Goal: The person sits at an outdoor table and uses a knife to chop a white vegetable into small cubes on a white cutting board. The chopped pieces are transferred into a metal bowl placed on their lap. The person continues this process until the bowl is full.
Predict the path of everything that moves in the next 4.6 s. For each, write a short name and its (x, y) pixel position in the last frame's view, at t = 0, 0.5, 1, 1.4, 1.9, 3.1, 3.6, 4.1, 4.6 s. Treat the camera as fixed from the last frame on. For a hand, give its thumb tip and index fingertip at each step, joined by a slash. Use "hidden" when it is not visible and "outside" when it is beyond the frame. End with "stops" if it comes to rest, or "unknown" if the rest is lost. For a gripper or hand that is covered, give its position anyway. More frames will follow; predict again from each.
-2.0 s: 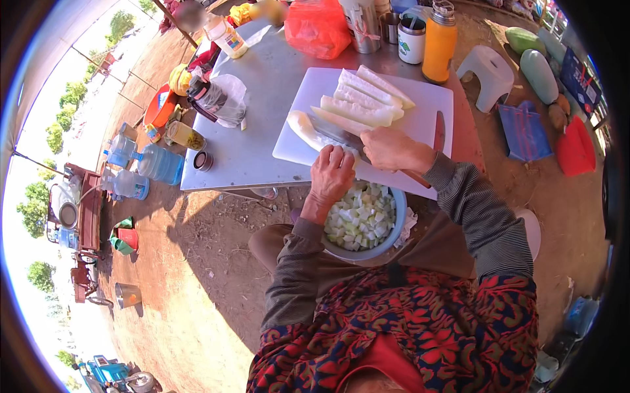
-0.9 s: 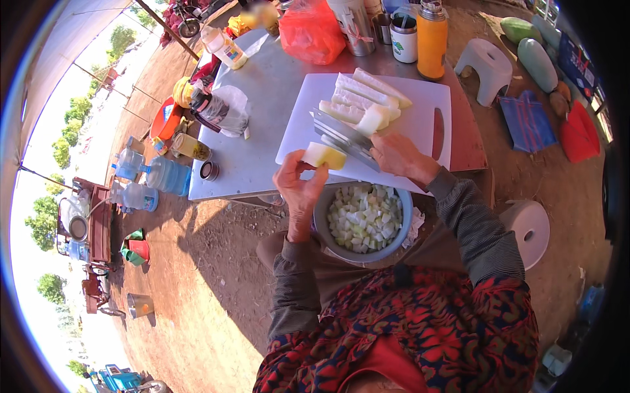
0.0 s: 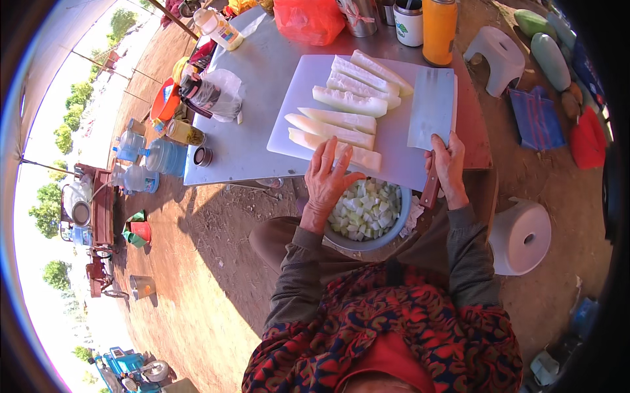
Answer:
steel cleaver with wooden handle: (432, 116) (433, 115) (433, 114) (435, 114) (433, 112) (347, 123) (341, 123) (342, 137) (343, 135)
pair of long white melon strips: (334, 143) (338, 141) (338, 153) (343, 154) (325, 172) stops
left hand: (361, 175)/(349, 147) (321, 141)/(298, 104) (327, 155)/(298, 138) (335, 166)/(311, 141) (323, 190)/(293, 188) (327, 187)/(296, 185) (330, 187)/(299, 185) (329, 184)/(299, 183) (329, 182)/(299, 180)
right hand: (434, 133)/(432, 138) (434, 134)/(434, 134) (434, 135)/(434, 135) (434, 137)/(435, 133) (439, 145)/(439, 144) (386, 142)/(387, 133) (370, 136)/(372, 126) (380, 152)/(380, 144) (382, 154)/(382, 143)

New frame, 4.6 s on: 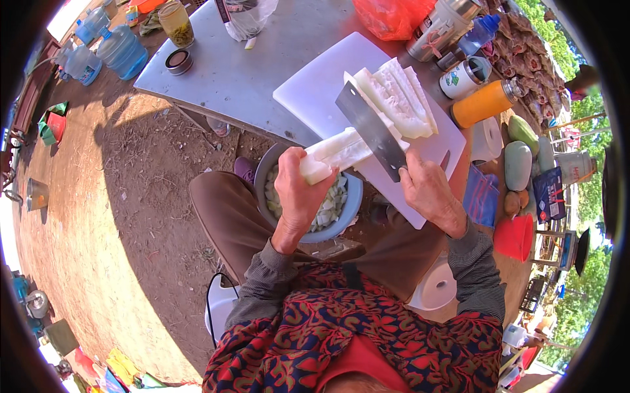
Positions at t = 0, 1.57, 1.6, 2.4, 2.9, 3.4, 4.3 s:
steel cleaver with wooden handle: (373, 132) (368, 110) (370, 112) (381, 124) (361, 109) (367, 125) (353, 115)
pair of long white melon strips: (334, 155) (331, 158) (327, 162) (333, 142) stops
left hand: (332, 168)/(304, 150) (325, 166)/(301, 152) (323, 168)/(298, 155) (332, 149)/(304, 136) (331, 152)/(304, 139) (338, 150)/(313, 136) (337, 150)/(311, 136)
right hand: (402, 171)/(408, 163) (385, 137)/(389, 138) (389, 138)/(391, 139) (406, 161)/(413, 156) (381, 139)/(385, 138) (394, 158)/(399, 151) (377, 141)/(380, 135)

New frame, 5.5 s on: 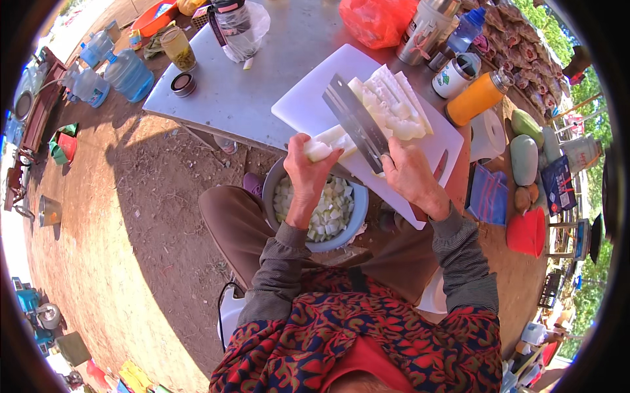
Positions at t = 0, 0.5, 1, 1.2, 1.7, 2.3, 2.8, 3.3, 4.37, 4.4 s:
steel cleaver with wooden handle: (357, 124) (358, 113) (348, 126) (334, 114) (366, 101) (347, 118) (358, 105) (351, 124) (343, 127) (343, 127)
left hand: (337, 149)/(310, 140) (336, 150)/(309, 142) (340, 149)/(312, 139) (341, 150)/(313, 141) (335, 145)/(313, 139) (336, 160)/(316, 140) (332, 157)/(315, 139) (337, 152)/(324, 134) (338, 159)/(335, 147) (338, 159)/(335, 147)
right hand: (385, 155)/(391, 149) (372, 138)/(376, 133) (378, 159)/(381, 154) (363, 142)/(369, 138) (376, 127)/(378, 130) (373, 141)/(377, 137) (382, 135)/(387, 130) (383, 154)/(390, 148) (378, 157)/(384, 153) (378, 158)/(383, 153)

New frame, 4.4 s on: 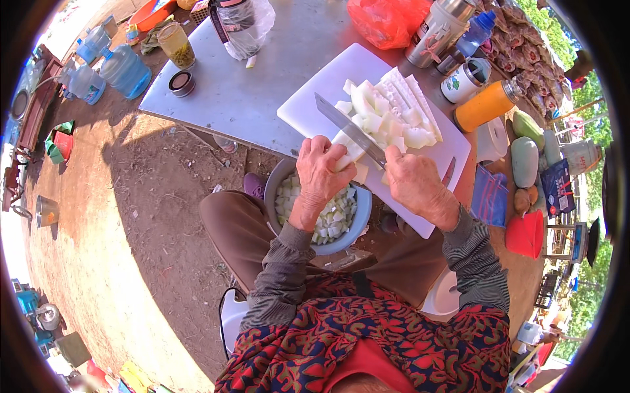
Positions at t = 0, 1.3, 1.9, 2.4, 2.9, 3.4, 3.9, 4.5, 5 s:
steel cleaver with wooden handle: (352, 133) (348, 124) (351, 115) (344, 115) (341, 138) (347, 120) (346, 115) (341, 141) (344, 122)
left hand: (345, 165)/(343, 153) (345, 158)/(342, 147) (345, 157)/(342, 149) (345, 157)/(343, 147) (338, 166)/(335, 154) (338, 155)/(337, 143) (337, 162)/(338, 153) stops
right hand: (388, 166)/(394, 162) (386, 164)/(388, 154) (378, 148)/(383, 141) (364, 140)/(369, 134) (382, 174)/(382, 165) (376, 152)/(380, 147) (370, 137)/(373, 132) (387, 179)/(387, 170) (372, 149)/(378, 146)

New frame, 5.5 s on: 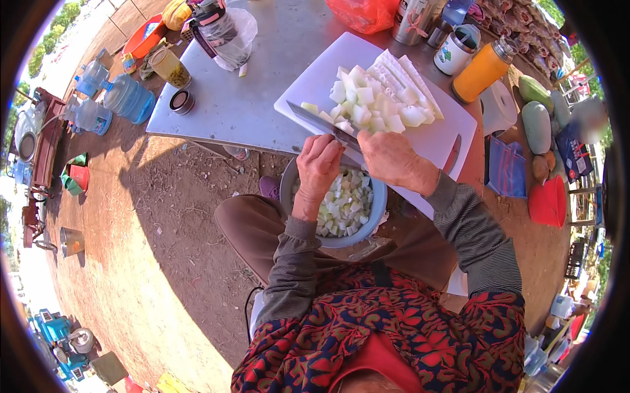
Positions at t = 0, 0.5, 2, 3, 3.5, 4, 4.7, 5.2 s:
steel cleaver with wooden handle: (327, 127) (349, 109) (423, 157) (426, 166) (421, 178) (380, 198) (370, 224) (361, 237)
pair of long white melon strips: (337, 140) (337, 156) hidden hidden hidden hidden hidden hidden
heap of white melon cubes: (367, 106) (367, 106) (369, 119) (375, 129) (385, 140) (362, 195) (378, 211) (381, 217)
left hand: (340, 149)/(340, 144) (333, 165)/(332, 160) (355, 74)/(342, 72) (352, 89)/(340, 84) (368, 116)/(355, 112) (346, 170)/(345, 165) (366, 233)/(374, 214) (376, 224)/(385, 202)
right hand: (367, 151)/(369, 146) (380, 144)/(387, 141) (441, 198)/(448, 201) (440, 202)/(444, 202) (433, 219)/(438, 215) (404, 241)/(407, 233) (385, 229)/(390, 232) (382, 238)/(387, 239)

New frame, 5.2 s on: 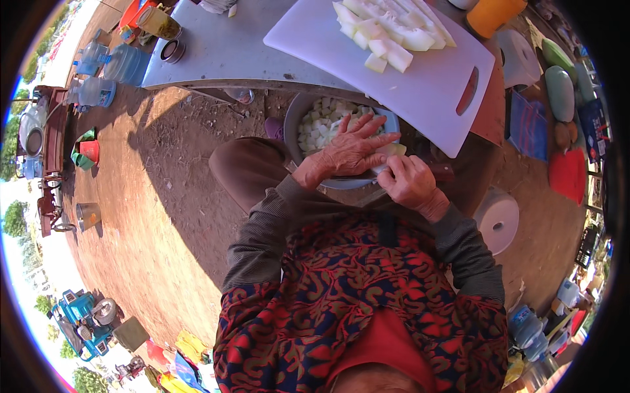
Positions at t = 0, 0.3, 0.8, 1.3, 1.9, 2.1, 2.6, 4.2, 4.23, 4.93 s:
steel cleaver with wooden handle: (364, 173) (357, 177) (356, 173) (365, 121) (354, 155) (358, 171) (487, 93) (495, 90) (492, 87) (490, 87)
heap of white melon cubes: (388, 152) (377, 159) (361, 138) hidden hidden hidden hidden hidden hidden hidden
left hand: (382, 161)/(393, 136) (377, 149)/(382, 125) (377, 139)/(374, 118) (360, 149)/(358, 135) (309, 120)/(306, 114) (353, 159)/(358, 154) (315, 123)/(313, 133) (293, 76)/(296, 68) (306, 87)/(309, 80) (374, 45)/(352, 17)
right hand: (388, 176)/(393, 176) (385, 181)/(388, 182) (386, 181)/(390, 181) (397, 154)/(407, 161) (399, 168)/(405, 169) (397, 177)/(399, 177) (491, 144)/(492, 148) (487, 108)/(488, 104) (486, 108)/(488, 104) (480, 108)/(480, 109)

